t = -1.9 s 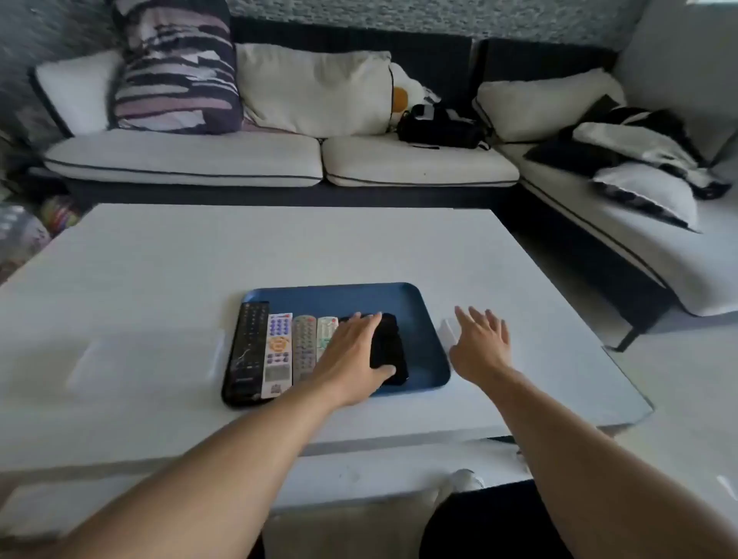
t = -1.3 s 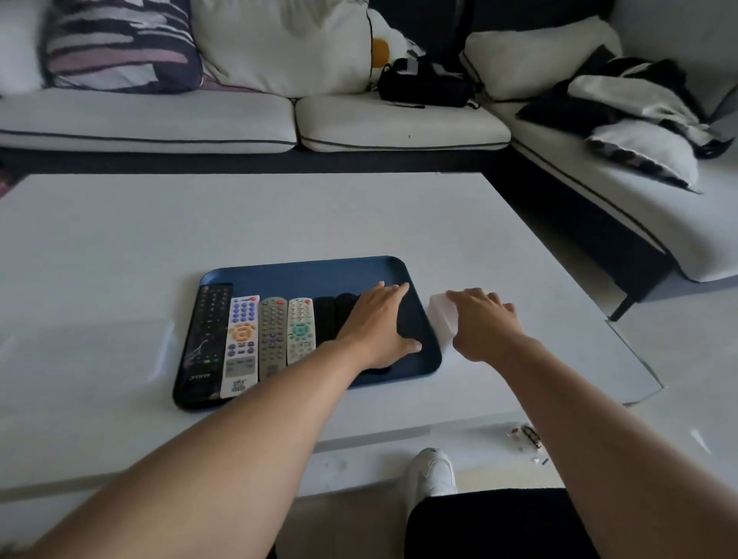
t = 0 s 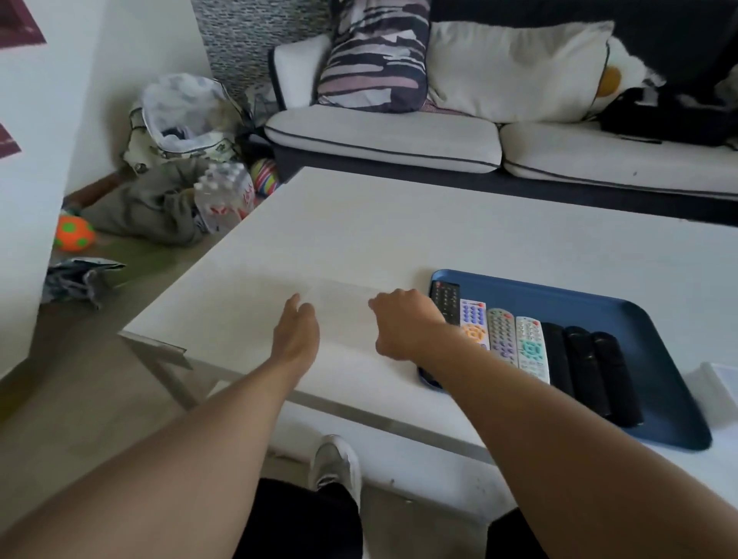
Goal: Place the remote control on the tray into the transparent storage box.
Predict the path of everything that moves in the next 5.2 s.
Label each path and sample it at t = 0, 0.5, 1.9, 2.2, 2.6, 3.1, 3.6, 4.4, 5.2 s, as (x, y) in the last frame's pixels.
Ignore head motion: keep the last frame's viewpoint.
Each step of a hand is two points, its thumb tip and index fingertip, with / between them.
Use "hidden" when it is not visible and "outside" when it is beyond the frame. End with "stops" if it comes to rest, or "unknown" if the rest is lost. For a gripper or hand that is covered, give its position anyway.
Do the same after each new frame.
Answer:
black remote in plastic wrap: (444, 302) (444, 302) (444, 302) (445, 331) (452, 323) (500, 272) (459, 273) (460, 274) (470, 282)
large clear plastic box: (340, 317) (367, 306) (379, 289) stops
black battery cover: hidden hidden hidden hidden hidden hidden (459, 301) (480, 338) (476, 415)
left hand: (299, 307)/(295, 292) (316, 319)/(306, 300) (446, 389)/(418, 356) (447, 390)/(415, 346) (449, 393)/(416, 345) (478, 329)/(475, 318) (439, 269)/(481, 288) (440, 276)/(461, 305) (442, 279)/(468, 299)
right hand: (391, 329)/(380, 315) (431, 262)/(424, 238) (456, 292)/(455, 303) (460, 286)/(444, 286) (467, 275)/(467, 263) (541, 226)/(530, 226) (464, 293)/(463, 272) (480, 329)/(489, 326) (477, 408)/(490, 405)

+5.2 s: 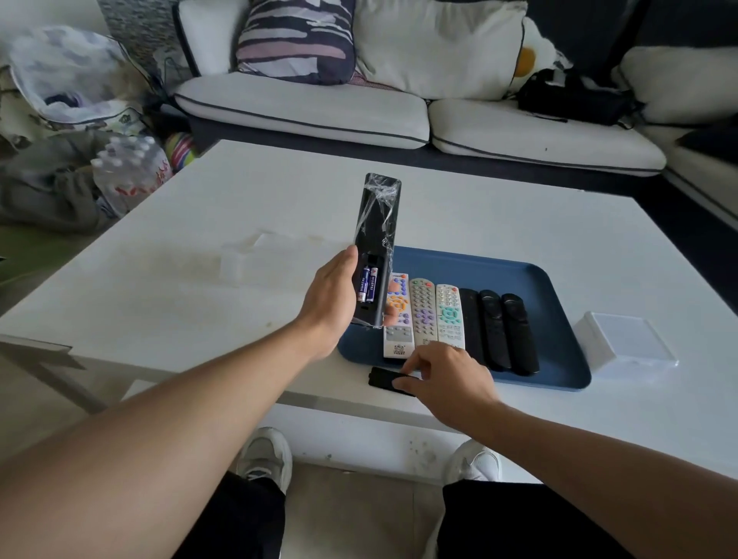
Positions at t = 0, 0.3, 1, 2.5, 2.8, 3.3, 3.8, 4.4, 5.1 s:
black remote in plastic wrap: (376, 250) (374, 247) (379, 256) (368, 281) (370, 291) (380, 266) (372, 254) (378, 265) (363, 262)
purple battery: (372, 284) (374, 284) (378, 288) hidden (375, 316) hidden hidden hidden (430, 338)
purple battery: (364, 284) (366, 284) (372, 290) hidden hidden (373, 297) (370, 292) (376, 306) (430, 273)
left hand: (350, 248)/(379, 268) (352, 242)/(378, 258) (360, 247)/(396, 271) (351, 250)/(384, 302) (365, 254)/(392, 314) (359, 251)/(395, 285) (354, 252)/(383, 274) (365, 264)/(389, 283) (354, 259)/(374, 269)
right hand: (393, 374)/(406, 370) (405, 317)/(407, 318) (381, 292)/(376, 272) (376, 311)/(363, 309) (378, 319)/(373, 315) (393, 281)/(385, 287) (381, 277)/(372, 269) (376, 287)/(384, 287) (402, 275)/(413, 273)

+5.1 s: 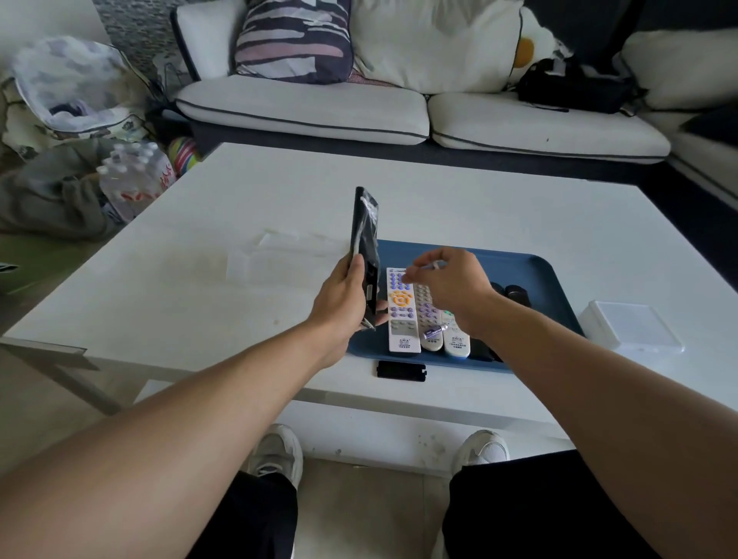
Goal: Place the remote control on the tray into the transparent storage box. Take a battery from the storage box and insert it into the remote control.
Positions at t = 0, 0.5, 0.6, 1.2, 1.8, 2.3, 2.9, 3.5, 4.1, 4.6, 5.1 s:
black remote in plastic wrap: (366, 257) (381, 288) (382, 287) (375, 301) (368, 301) (370, 306) stops
large clear plastic box: (285, 259) (285, 259) (285, 259) (285, 259) (285, 259) (285, 259) (297, 274) (281, 298) (286, 300) (273, 298) (273, 298)
purple battery: (435, 331) (441, 345) (440, 344) hidden hidden hidden hidden (315, 300) (334, 317) stops
purple battery: (432, 266) hidden hidden hidden hidden hidden hidden (311, 304) (331, 317) stops
left hand: (358, 255)/(377, 264) (377, 276)/(390, 298) (378, 274)/(392, 298) (368, 291)/(383, 310) (363, 318)/(381, 324) (343, 284)/(332, 294) (293, 283)/(295, 278) (293, 323)/(296, 327) (293, 322)/(296, 326) (327, 279)/(332, 266) (469, 300)/(473, 284)
right hand: (405, 269)/(415, 267) (441, 353)/(438, 338) (440, 350)/(438, 340) (409, 300)/(415, 314) (361, 343)/(375, 329) (360, 350)/(370, 339) (382, 299)/(371, 291) (331, 287)/(309, 302) (339, 287)/(309, 307) (410, 253)/(377, 253) (596, 303)/(581, 276)

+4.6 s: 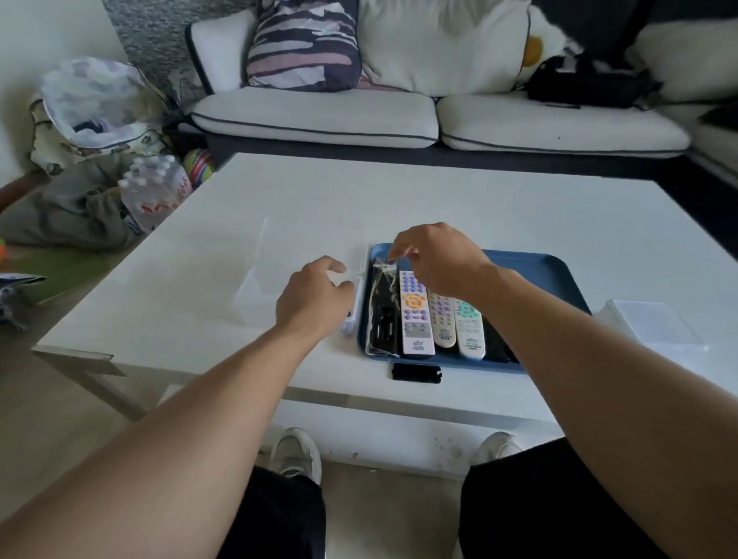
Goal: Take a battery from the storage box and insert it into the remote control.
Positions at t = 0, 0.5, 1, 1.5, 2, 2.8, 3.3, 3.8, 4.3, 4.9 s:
small clear battery box: (652, 330) (652, 330) (659, 327) (674, 327) stops
purple battery: hidden hidden hidden hidden hidden hidden hidden (614, 265) (416, 302) hidden
purple battery: hidden hidden hidden hidden hidden hidden hidden (619, 280) (425, 304) hidden
left hand: (343, 283)/(347, 270) (484, 301)/(488, 285) (636, 358)/(617, 285) (636, 361)/(609, 274) (640, 370)/(599, 266) (639, 368)/(605, 268) (662, 374)/(610, 270) (582, 325)/(528, 233) (341, 235)/(338, 241) (330, 241)/(336, 258)
right hand: (423, 255)/(391, 257) (615, 302)/(599, 275) (659, 353)/(642, 294) (673, 323)/(651, 293) (660, 311)/(651, 277) (636, 340)/(627, 335) (634, 341)/(623, 340) (616, 255)/(604, 257) (404, 296)/(397, 295) (387, 358)/(389, 332)

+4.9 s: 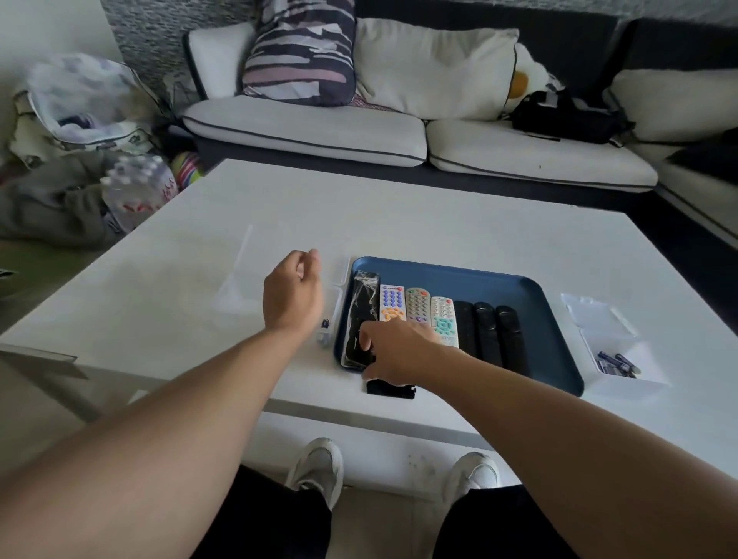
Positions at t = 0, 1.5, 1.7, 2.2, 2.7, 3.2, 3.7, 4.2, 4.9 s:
black remote in plastic wrap: (361, 318) (377, 288) (388, 284) (404, 280) (394, 265) (393, 262) (394, 268) (406, 268) (388, 269)
purple battery: hidden (445, 300) (446, 287) (441, 280) (424, 285) (414, 295) (411, 305) (413, 306) (389, 298)
purple battery: hidden (449, 319) (451, 304) (471, 300) hidden hidden hidden hidden (474, 341)
left hand: (310, 251)/(316, 269) (379, 291)/(392, 300) (392, 287)/(403, 295) (412, 283)/(416, 286) (399, 270)/(408, 272) (405, 280)/(404, 268) (410, 292)/(402, 275) (406, 276)/(412, 274) (385, 268)/(397, 274)
right hand: (361, 371)/(364, 345) (432, 307)/(417, 299) (439, 284)/(432, 287) (435, 270)/(427, 274) (421, 289)/(429, 283) (417, 304)/(419, 293) (411, 308)/(409, 315) (409, 325)/(416, 319) (443, 296)/(445, 332)

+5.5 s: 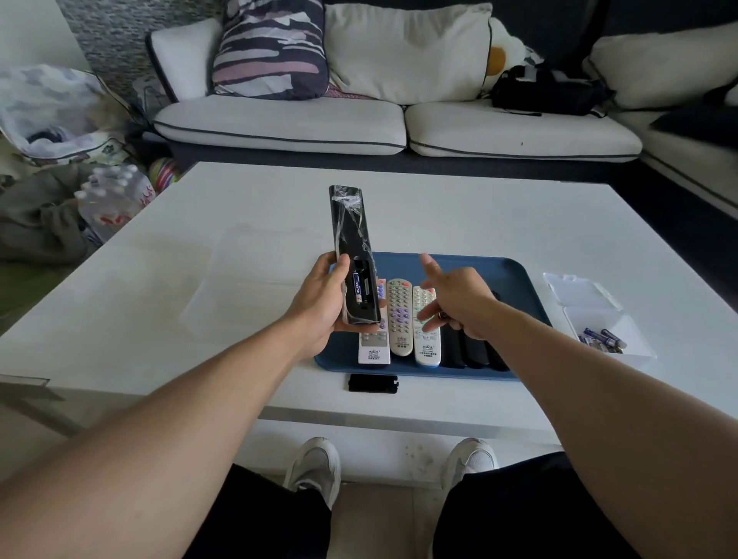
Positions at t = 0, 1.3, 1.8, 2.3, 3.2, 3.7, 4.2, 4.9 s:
black remote in plastic wrap: (354, 256) (344, 266) (350, 267) (362, 267) (365, 266) (357, 271) (344, 267) (338, 266)
purple battery: (357, 288) (349, 294) (355, 296) (366, 295) (370, 300) (358, 298) (351, 300) (350, 301)
purple battery: (443, 317) (413, 269) (380, 289) (376, 281) (376, 290) (366, 294) (358, 298) (357, 298)
left hand: (348, 255)/(360, 262) (340, 265)/(350, 273) (347, 268)/(358, 275) (370, 312)/(369, 270) (373, 289)/(376, 268) (367, 278)/(365, 273) (359, 284)/(354, 276) (353, 289)/(347, 270)
right hand: (425, 253)/(422, 289) (388, 277)/(393, 278) (383, 288)/(388, 287) (389, 278)/(380, 268) (381, 285)/(377, 271) (379, 291)/(369, 274) (376, 295)/(362, 276) (377, 303)/(365, 283)

